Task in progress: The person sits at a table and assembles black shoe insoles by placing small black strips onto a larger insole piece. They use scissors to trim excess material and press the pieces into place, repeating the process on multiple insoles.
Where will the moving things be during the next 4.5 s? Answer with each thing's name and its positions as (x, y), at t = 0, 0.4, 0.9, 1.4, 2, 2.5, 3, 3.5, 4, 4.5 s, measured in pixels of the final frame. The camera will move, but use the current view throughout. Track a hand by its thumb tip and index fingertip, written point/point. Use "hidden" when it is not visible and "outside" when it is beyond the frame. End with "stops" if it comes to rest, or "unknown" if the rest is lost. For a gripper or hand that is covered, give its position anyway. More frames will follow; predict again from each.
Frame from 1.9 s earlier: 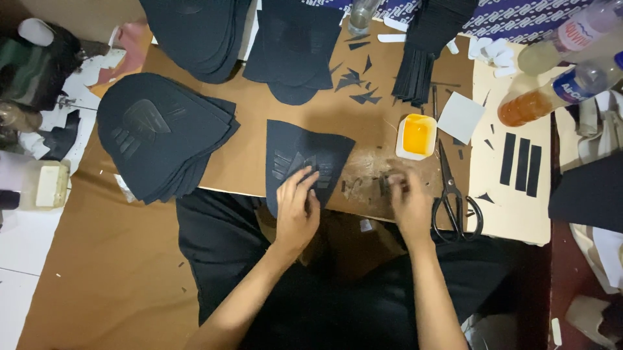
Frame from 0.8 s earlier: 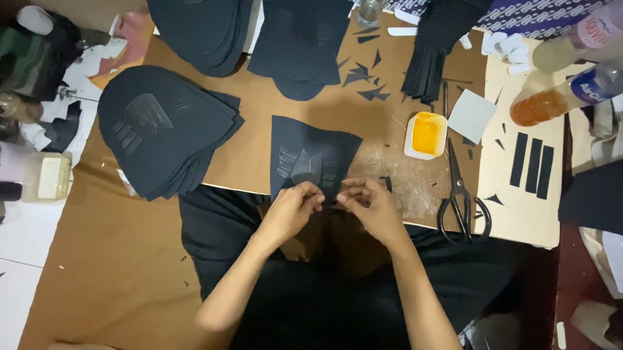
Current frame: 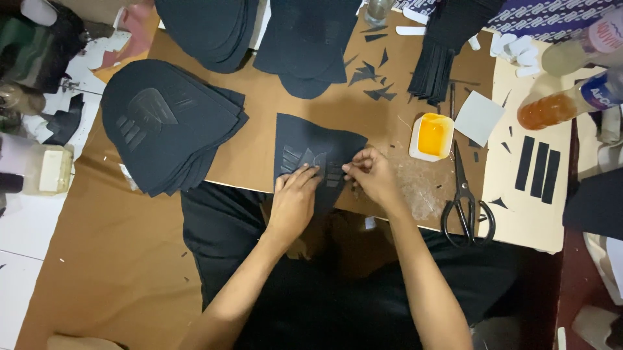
small black strip: hidden hidden hidden hidden hidden hidden hidden (400, 187) (359, 201) (350, 196)
left hand: (314, 186)/(322, 178) (312, 188)/(322, 178) (311, 187)/(322, 174) (311, 184)/(329, 171) (312, 186)/(331, 172) (313, 187)/(330, 174) (328, 188)/(332, 172) (338, 189)/(337, 170) (355, 198)/(358, 195) (344, 199)/(346, 193)
right hand: (346, 169)/(354, 161) (346, 169)/(353, 163) (347, 170)/(353, 163) (346, 168)/(352, 162) (347, 170)/(355, 163) (338, 169)/(356, 169) (381, 158)/(395, 165) (393, 186)/(401, 176) (365, 207)/(376, 193) (357, 198)/(373, 182)

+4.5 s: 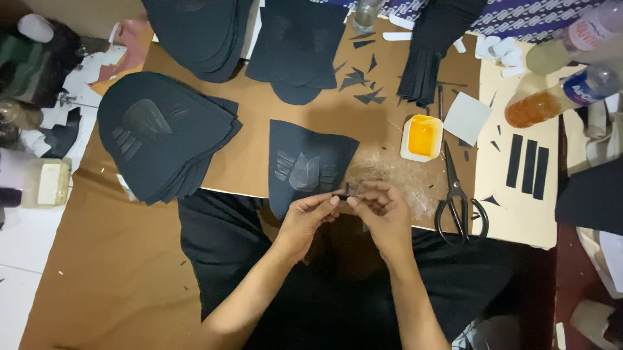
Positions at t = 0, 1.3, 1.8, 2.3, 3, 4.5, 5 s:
small black strip: (343, 197) (328, 165) (328, 166) (328, 166) (330, 166) (331, 167) hidden
left hand: (337, 200)/(339, 195) (316, 186)/(317, 178) (316, 186)/(318, 177) (316, 186)/(317, 177) (317, 190)/(326, 168) (316, 191)/(323, 167) (299, 182)/(305, 158)
right hand: (349, 199)/(365, 183) (336, 166)/(348, 161) (336, 168)/(348, 162) (336, 168)/(347, 162) (336, 167)/(349, 161) (335, 161)/(351, 164) (311, 192)/(321, 160)

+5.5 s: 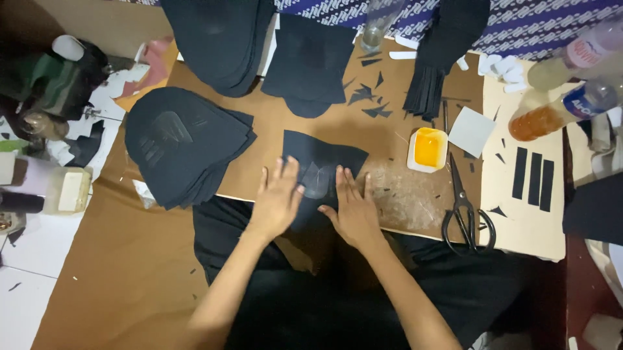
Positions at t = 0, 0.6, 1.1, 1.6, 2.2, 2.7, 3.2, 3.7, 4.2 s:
black insole panel with emblem and stripes: (317, 175) (318, 179) (321, 180) (330, 213) (335, 219) (338, 219) (341, 225) (319, 207) (322, 233)
small black strip: hidden (338, 185) (342, 184) hidden hidden (370, 221) (371, 229) (347, 203) (348, 243)
small black strip: hidden (339, 178) (344, 177) (355, 193) (370, 215) (370, 212) (372, 220) (347, 193) (352, 235)
left hand: (302, 187)/(298, 162) (279, 159)/(277, 144) (314, 165)/(304, 155) (313, 197)/(309, 200) (294, 199)/(308, 210) (321, 207)/(318, 209) (330, 226)/(325, 215) (308, 229)/(307, 211) (296, 252)/(306, 218)
right hand: (318, 207)/(337, 170) (363, 181)/(373, 157) (367, 190)/(383, 170) (352, 206)/(359, 200) (358, 220)/(366, 211) (358, 229)/(364, 220) (362, 232)/(368, 223) (357, 230)/(363, 210) (369, 225)/(369, 206)

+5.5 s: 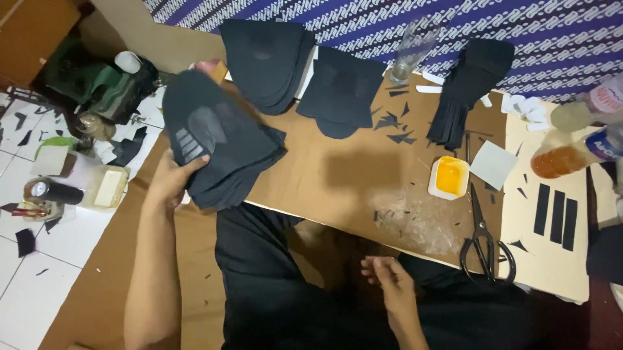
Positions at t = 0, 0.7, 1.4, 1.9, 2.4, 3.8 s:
black insole panel with emblem and stripes: (207, 123) (225, 148) stops
black insole panel with glossy patch: (344, 90) (344, 90) (344, 90) (344, 90) (346, 89) (376, 190)
left hand: (207, 154)/(197, 144) (376, 277)/(368, 267) (355, 248)/(343, 265) (371, 250)/(341, 261) (338, 100)/(307, 91) (335, 184)/(333, 163)
right hand: (378, 260)/(367, 259) (369, 270)/(356, 269) (384, 276)/(380, 246) (392, 263)/(397, 248) (401, 277)/(396, 269) (410, 219)/(421, 212)

